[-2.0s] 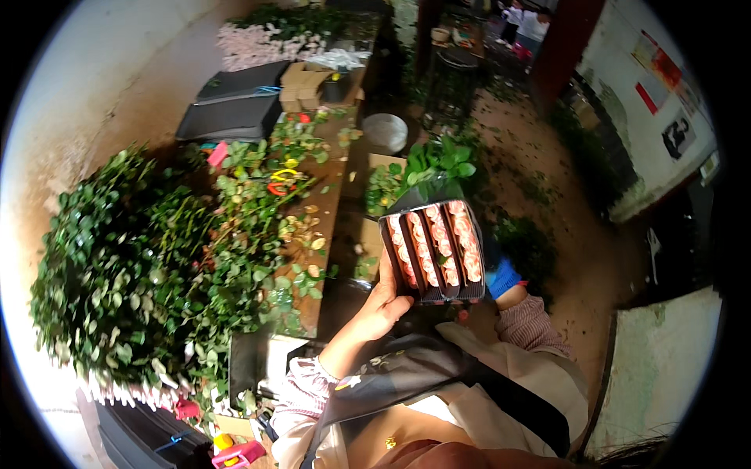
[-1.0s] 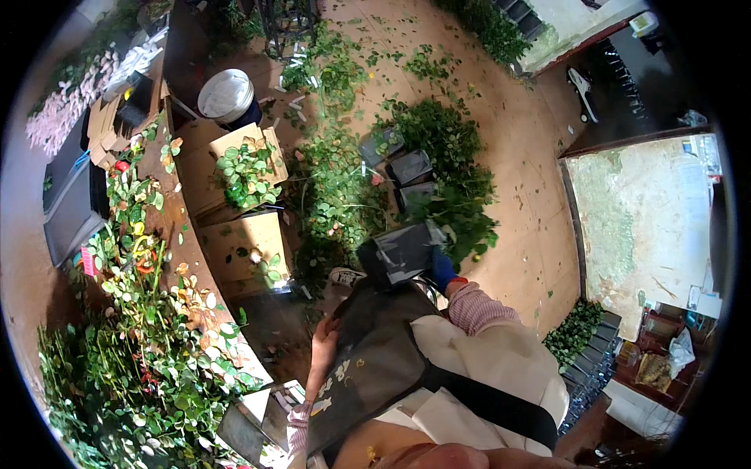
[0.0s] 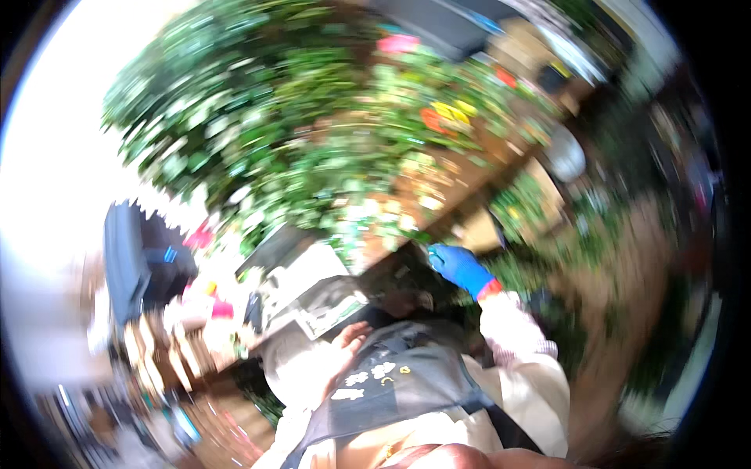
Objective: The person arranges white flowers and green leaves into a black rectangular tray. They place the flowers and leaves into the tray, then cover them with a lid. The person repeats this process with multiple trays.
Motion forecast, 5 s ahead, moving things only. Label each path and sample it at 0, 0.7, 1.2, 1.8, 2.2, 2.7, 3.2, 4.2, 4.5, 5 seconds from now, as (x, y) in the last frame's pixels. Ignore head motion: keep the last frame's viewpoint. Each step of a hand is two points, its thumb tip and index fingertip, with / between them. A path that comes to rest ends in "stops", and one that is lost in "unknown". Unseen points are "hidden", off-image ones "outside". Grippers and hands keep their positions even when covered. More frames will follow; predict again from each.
black corrugated sheet: hidden hidden (135, 235) (154, 265) (183, 219) (284, 283) (325, 269) (343, 264) (318, 194) (317, 189)
brown cardboard rectangle: hidden (227, 276) (227, 276) (227, 276) (227, 276) (227, 276) (227, 276) (224, 274) (250, 262) (243, 269)
left hand: (363, 336)/(366, 322) (176, 321)/(172, 320) (135, 296)/(132, 299) (183, 291)/(153, 293) (170, 297)/(179, 293) (274, 296)/(288, 306) (327, 285)/(307, 253) (337, 273)/(321, 248) (343, 270)/(330, 243) (343, 269)/(331, 242)
right hand: (433, 261)/(432, 255) (298, 313)/(288, 297) (311, 311)/(304, 295) (212, 253)/(196, 234) (229, 118)/(217, 94) (275, 239)/(268, 233) (257, 259)/(242, 245) (237, 290)/(224, 286) (242, 268)/(240, 266) (246, 272)/(238, 278)

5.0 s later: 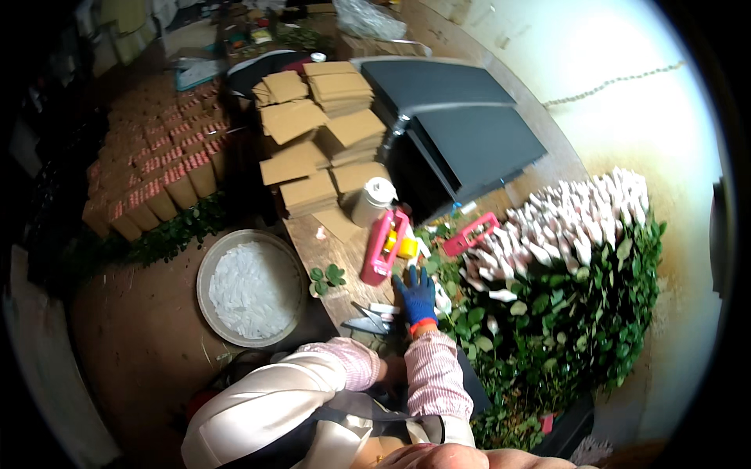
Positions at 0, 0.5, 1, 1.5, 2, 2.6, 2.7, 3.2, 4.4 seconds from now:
black corrugated sheet: (472, 385) (426, 387) (449, 388) (447, 381) (448, 381) (447, 387) (446, 382) (440, 388) (410, 393)
brown cardboard rectangle: (401, 277) (409, 332) (414, 383) (411, 379) (412, 379) (409, 383) (409, 378) (402, 385) (396, 376)
stack of brown cardboard rectangles: (356, 130) (356, 130) (356, 130) (356, 130) (356, 130) (362, 128) (347, 123) (352, 137) (391, 287)
left hand: (394, 394)/(419, 384) (399, 389)/(426, 379) (397, 381)/(404, 375) (280, 182)/(260, 182) (290, 151)/(281, 158) (351, 119)/(344, 131) (350, 118)/(347, 128) (343, 140)/(338, 140) (371, 294)/(350, 279)
right hand: (403, 290)/(395, 275) (430, 302)/(433, 292) (421, 384)/(420, 388) (416, 382)/(422, 394) (418, 382)/(420, 393) (416, 386)/(418, 396) (416, 386)/(416, 396) (413, 387)/(414, 399) (409, 381)/(407, 390)

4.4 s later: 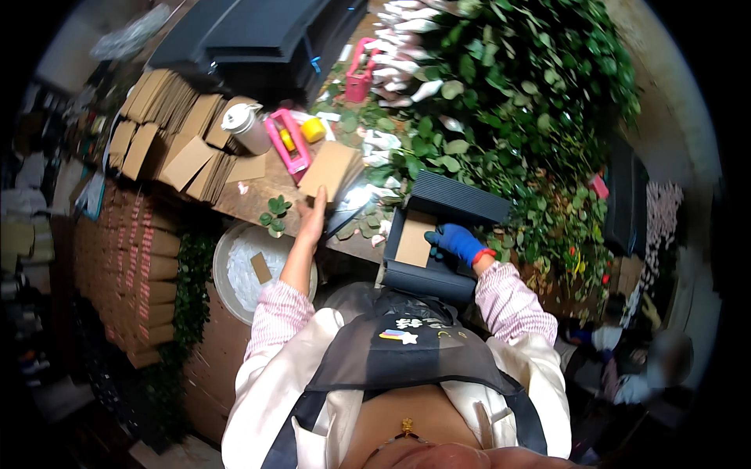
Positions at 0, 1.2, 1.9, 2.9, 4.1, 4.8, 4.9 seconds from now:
black corrugated sheet: (441, 246) (452, 246) (447, 245) (449, 232) stops
brown cardboard rectangle: (414, 239) (414, 233) (417, 237) (425, 222) stops
leafy long-stemmed rose: hidden hidden (496, 165) (476, 275) (476, 267) stops
leafy long-stemmed rose: hidden hidden hidden (476, 191) (471, 267) (467, 259) (467, 259)
leafy long-stemmed rose: hidden hidden hidden hidden (458, 177) (490, 160) (494, 148)
left hand: (320, 191)/(302, 195) (384, 256)/(401, 234) (398, 255)/(407, 242) (396, 260)/(408, 246) (395, 260)/(411, 241) (405, 254)/(407, 246) (407, 252)/(410, 243)
right hand: (427, 236)/(434, 246) (415, 291)/(408, 266) (520, 190)/(521, 183) (496, 223)/(494, 214) (509, 285)/(504, 279) (512, 173)/(506, 159) (521, 171)/(515, 156)

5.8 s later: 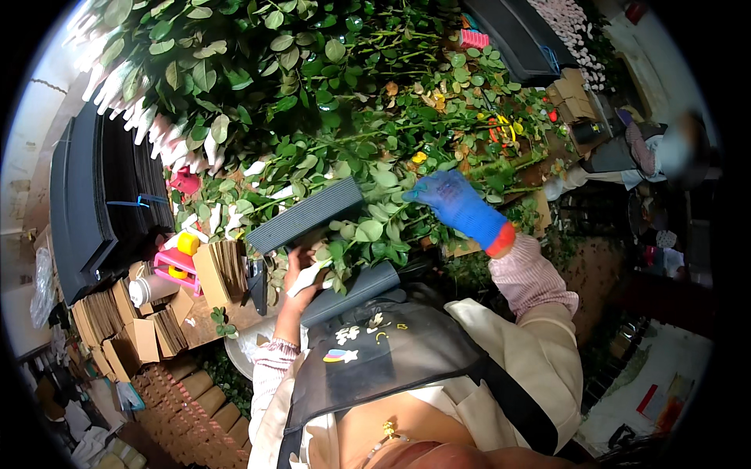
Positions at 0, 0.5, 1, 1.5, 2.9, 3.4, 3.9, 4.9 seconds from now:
leafy long-stemmed rose: (381, 217) (384, 234) (384, 234) (384, 234) hidden hidden hidden hidden
leafy long-stemmed rose: (334, 162) (328, 157) (358, 199) (387, 223) hidden hidden hidden hidden
leafy long-stemmed rose: hidden hidden hidden (359, 166) (396, 267) (359, 218) (365, 215) (372, 215)
white mesh bud sleeve: hidden hidden hidden hidden (321, 336) (322, 238) (317, 237) (301, 259)
left hand: (326, 271)/(304, 247) (325, 267)/(316, 252) (317, 263)/(310, 253) (320, 261)/(304, 249) (321, 247)/(316, 245) (327, 251)/(317, 242) (301, 242)/(305, 245) (304, 257)/(299, 263)
right hand: (435, 198)/(407, 196) (381, 144)/(369, 132) (421, 166)/(401, 157) (406, 180)/(399, 174) (462, 201)/(450, 188) (358, 243)/(352, 222) (347, 228)/(351, 217) (343, 240)/(342, 226)

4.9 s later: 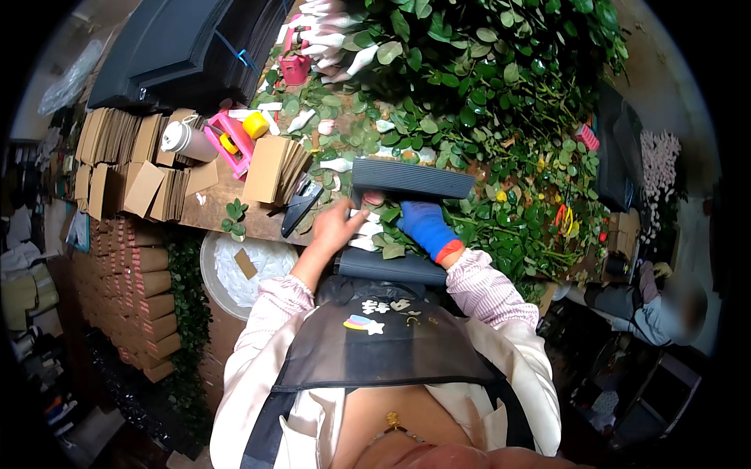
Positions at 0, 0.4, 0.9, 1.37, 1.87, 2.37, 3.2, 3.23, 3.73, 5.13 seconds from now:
white mesh bud sleeve: (354, 209) (324, 213) hidden hidden hidden hidden hidden hidden hidden hidden
white mesh bud sleeve: (367, 230) (367, 230) (361, 226) (346, 238) (322, 237) hidden hidden hidden hidden hidden
white mesh bud sleeve: (363, 244) (363, 244) (363, 244) (362, 241) (337, 235) hidden hidden hidden hidden hidden
left hand: (360, 209)/(348, 212) (340, 213)/(329, 217) (346, 215)/(348, 212) (361, 242)/(350, 242) (334, 231)/(332, 234) (355, 241)/(342, 220) (370, 232)/(361, 207) (370, 233)/(361, 207) (374, 226)/(363, 213) (371, 215)/(358, 201)
right hand: (397, 218)/(403, 205) (393, 227)/(402, 209) (396, 227)/(404, 214) (386, 238)/(394, 224) (388, 240)/(392, 240) (384, 242)/(389, 240) (386, 225)/(390, 215) (384, 226)/(389, 215) (396, 226)/(398, 223) (388, 217)/(382, 207)

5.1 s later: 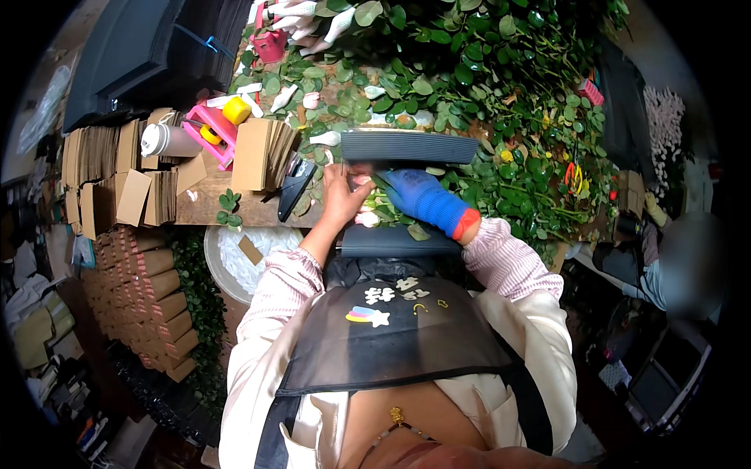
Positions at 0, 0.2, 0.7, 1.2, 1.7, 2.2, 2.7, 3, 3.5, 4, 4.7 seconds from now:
black corrugated sheet: hidden hidden (117, 72) (117, 72) hidden (359, 60) (412, 116) (409, 111) (401, 152) (406, 139) (405, 141)
brown cardboard rectangle: (250, 154) (250, 154) (250, 154) (250, 154) (250, 154) (250, 154) (250, 154) (250, 154) (250, 154) (253, 155) (376, 200)
left hand: (371, 186)/(355, 173) (371, 182)/(348, 163) (319, 185)/(316, 177) (155, 28)/(120, 26) (82, 85)/(73, 90) (323, 191)/(299, 180) (351, 186)/(336, 194) (385, 202)/(392, 182) (393, 213)/(388, 181) (394, 216)/(397, 188) (388, 208)/(395, 177)
right hand: (389, 186)/(381, 177) (387, 187)/(384, 174) (374, 220)/(387, 210) (399, 222)/(393, 206) (376, 222)/(364, 186) (431, 191)/(439, 193) (398, 221)/(388, 204) (401, 221)/(389, 208) (381, 165)/(383, 142) (263, 165)/(253, 155) (389, 202)/(387, 194)

